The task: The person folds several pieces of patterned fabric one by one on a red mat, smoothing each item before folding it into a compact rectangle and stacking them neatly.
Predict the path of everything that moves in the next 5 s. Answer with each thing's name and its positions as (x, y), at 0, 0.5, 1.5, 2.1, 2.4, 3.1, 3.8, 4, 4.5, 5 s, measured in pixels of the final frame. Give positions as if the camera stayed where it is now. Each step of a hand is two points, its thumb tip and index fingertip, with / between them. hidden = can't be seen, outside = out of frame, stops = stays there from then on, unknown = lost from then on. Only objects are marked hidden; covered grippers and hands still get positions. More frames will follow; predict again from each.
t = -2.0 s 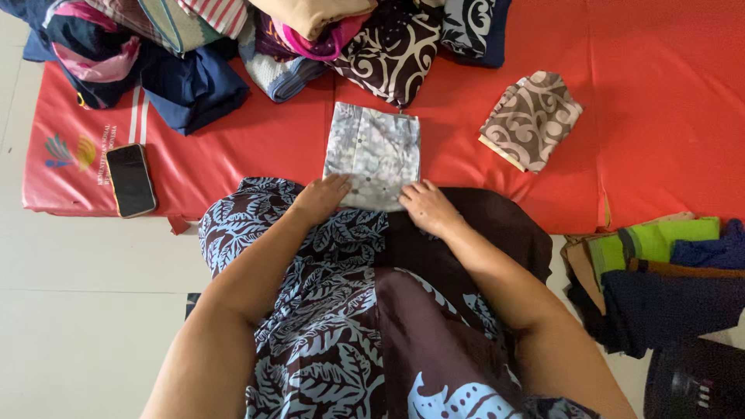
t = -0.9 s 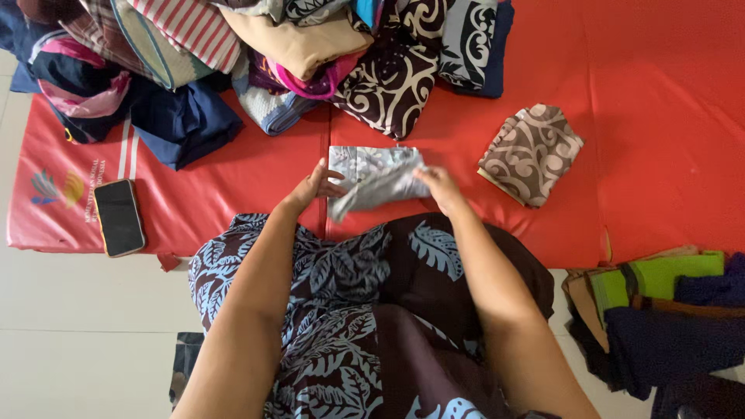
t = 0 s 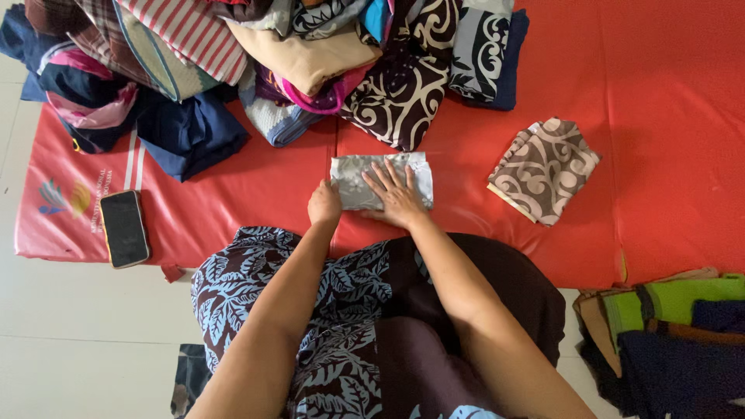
light grey floral cloth: (380, 182) (373, 178) (568, 210) (552, 188) stops
grey, black and white patterned cloth: (478, 52) (478, 52) (478, 52) (478, 52) (537, 52) (527, 109) (363, 289) (363, 285) (376, 262) (373, 254)
navy blue cloth: (512, 61) (512, 61) (512, 61) (512, 61) (512, 61) (533, 118) (467, 144) stops
left hand: (336, 183)/(328, 188) (351, 198)/(342, 197) (524, 214)/(539, 179) (496, 155)/(492, 124) (473, 123)/(466, 95) (447, 169)/(455, 156) (310, 206)/(316, 207) (321, 241)/(310, 233) (303, 212)/(300, 200) (304, 215)/(279, 190)
right hand: (363, 217)/(366, 172) (369, 200)/(378, 175) (551, 226)/(565, 219) (515, 158)/(543, 137) (484, 117)/(511, 105) (477, 163)/(487, 159) (409, 225)/(420, 204) (402, 270)/(401, 232) (458, 227)/(461, 228) (469, 224)/(463, 207)

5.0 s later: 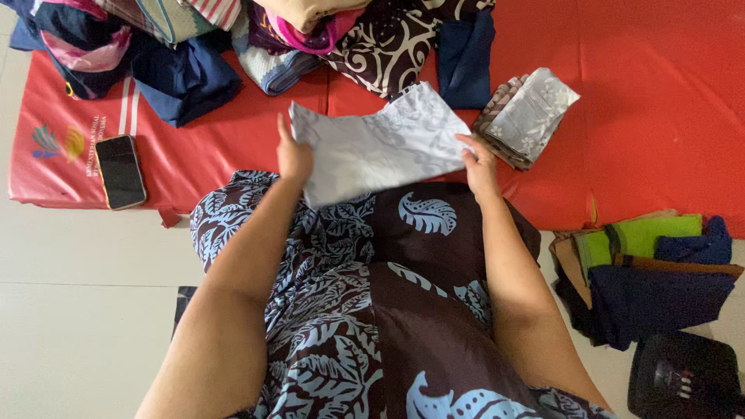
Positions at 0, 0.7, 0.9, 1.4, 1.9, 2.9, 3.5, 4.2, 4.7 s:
grey, black and white patterned cloth: (378, 148) (359, 163) (362, 151) (364, 145) (361, 146) (367, 149) (356, 144) (419, 143) (415, 140)
left hand: (304, 148)/(278, 122) (292, 171)/(295, 174) (285, 137)/(294, 166) (287, 143)/(279, 145) (356, 160)/(347, 126) (285, 138)/(280, 131) (295, 157)/(279, 141) (396, 161)/(397, 133) (397, 163)/(390, 136)
right hand: (462, 152)/(457, 136) (443, 189)/(437, 187) (442, 151)/(437, 146) (438, 134)/(442, 134) (356, 158)/(351, 130) (450, 134)/(449, 129) (345, 132)/(350, 117) (439, 140)/(435, 138) (413, 151)/(437, 154)

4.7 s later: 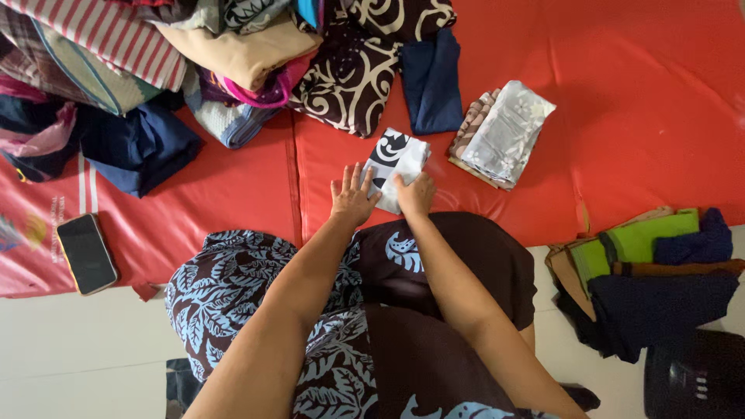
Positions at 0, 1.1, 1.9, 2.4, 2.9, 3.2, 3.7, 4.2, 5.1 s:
grey, black and white patterned cloth: (395, 169) (520, 129) (513, 139) stops
navy blue cloth: (432, 85) (432, 85) (432, 85) (432, 85) (433, 101) (411, 156) (382, 198) (355, 208) (355, 157)
left hand: (380, 194)/(370, 168) (485, 137)/(486, 108) (477, 171)/(486, 150) (438, 134)/(426, 111) (416, 148)/(416, 120) (395, 171)/(408, 157) (332, 166)/(331, 162) (285, 232)/(287, 215) (261, 179)/(270, 166)
right hand: (395, 178)/(420, 177) (527, 152)/(554, 134) (495, 160)/(512, 143) (443, 129)/(452, 113) (428, 145)/(428, 140) (430, 184)/(427, 178) (412, 191)/(411, 179) (425, 215)/(412, 199) (439, 170)/(441, 164)

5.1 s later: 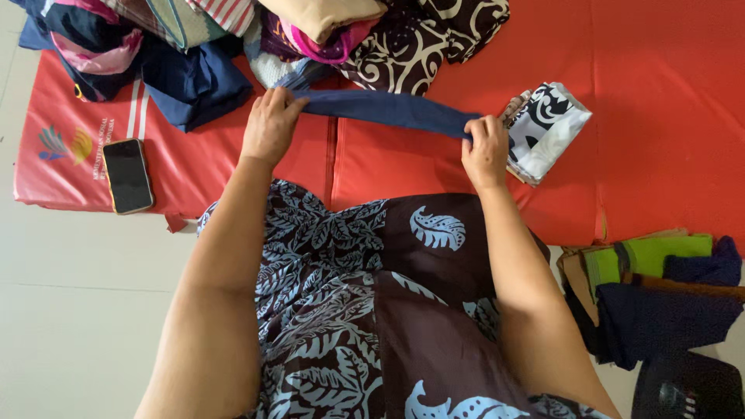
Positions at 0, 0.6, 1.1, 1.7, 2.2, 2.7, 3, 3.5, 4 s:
navy blue cloth: (387, 111) (377, 157) (375, 149) (363, 157) (369, 128) (357, 142) (364, 143) (360, 147) (360, 150)
left hand: (294, 114)/(304, 103) (316, 185)/(316, 145) (278, 136)/(270, 132) (261, 134)/(259, 130) (387, 139)/(384, 106) (336, 103)/(345, 86) (301, 89)/(297, 76) (300, 165)/(281, 157) (296, 171)/(283, 156)
right hand: (463, 140)/(467, 131) (424, 185)/(430, 158) (462, 169)/(465, 154) (431, 204)/(416, 205) (399, 132)/(399, 121) (406, 179)/(419, 135) (439, 170)/(438, 139) (410, 197)/(420, 168) (413, 170)/(423, 170)

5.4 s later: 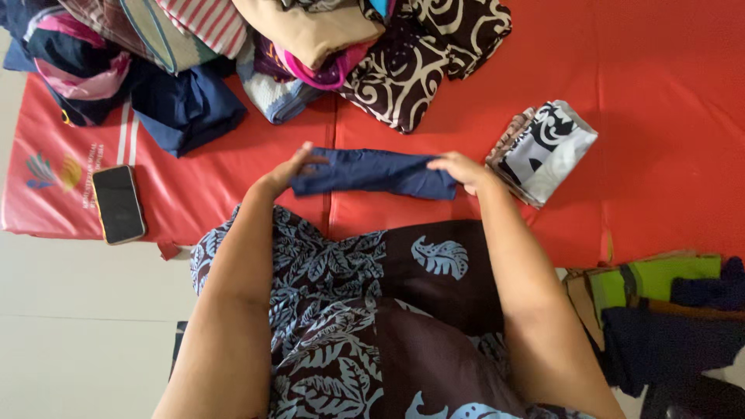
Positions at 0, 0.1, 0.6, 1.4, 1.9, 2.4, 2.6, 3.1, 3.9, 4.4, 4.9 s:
navy blue cloth: (374, 173) (375, 160) (368, 141) (368, 150) (371, 180) (386, 183) (413, 179) (427, 170) (412, 192) (531, 143) (558, 164)
left hand: (311, 146)/(330, 161) (291, 139)/(317, 148) (300, 150)/(292, 145) (325, 185)/(331, 147) (305, 170)/(305, 165) (334, 171)/(332, 163) (388, 159)/(390, 155) (402, 199)/(402, 166) (398, 187)/(386, 178) (477, 144)/(476, 135) (509, 182)/(521, 149)
right hand: (428, 167)/(423, 167) (429, 145)/(429, 149) (438, 143)/(450, 129) (405, 191)/(410, 153) (437, 151)/(449, 139) (348, 202)/(364, 163) (389, 186)/(399, 169) (408, 177)/(427, 157) (416, 189)/(442, 167) (502, 177)/(538, 168) (533, 191)/(556, 183)

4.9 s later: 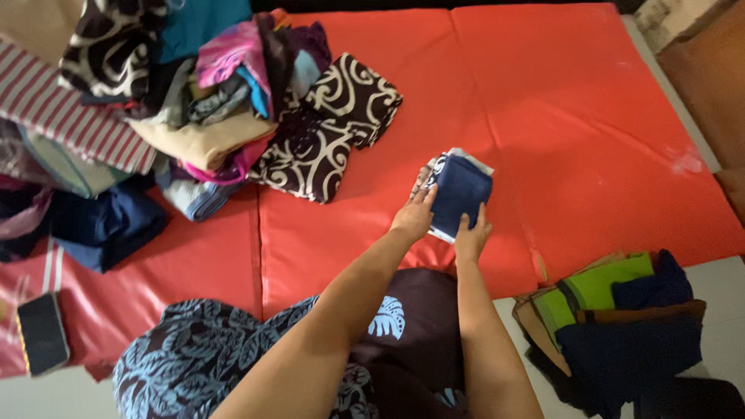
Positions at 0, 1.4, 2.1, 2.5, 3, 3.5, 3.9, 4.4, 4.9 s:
navy blue cloth: (460, 196) (347, 212) stops
dark brown swirl-patterned cloth with drawstring: (112, 49) (145, 68) (262, 219) (277, 252) (290, 239) (292, 210) (294, 203) (291, 231) (284, 230)
left hand: (433, 214)/(436, 180) (144, 134)/(126, 106) (191, 199)/(194, 187) (228, 248)/(233, 243) (260, 255)/(250, 245) (201, 223)/(209, 212) (183, 215)/(186, 207) (196, 208)/(195, 182) (252, 299)/(261, 260)
right hand: (464, 215)/(484, 202) (136, 107)/(137, 108) (267, 229)/(261, 181) (287, 282)/(286, 242) (293, 226)/(297, 230) (362, 193)/(359, 193) (368, 183)/(362, 183) (340, 179)/(348, 157) (347, 263)/(330, 255)

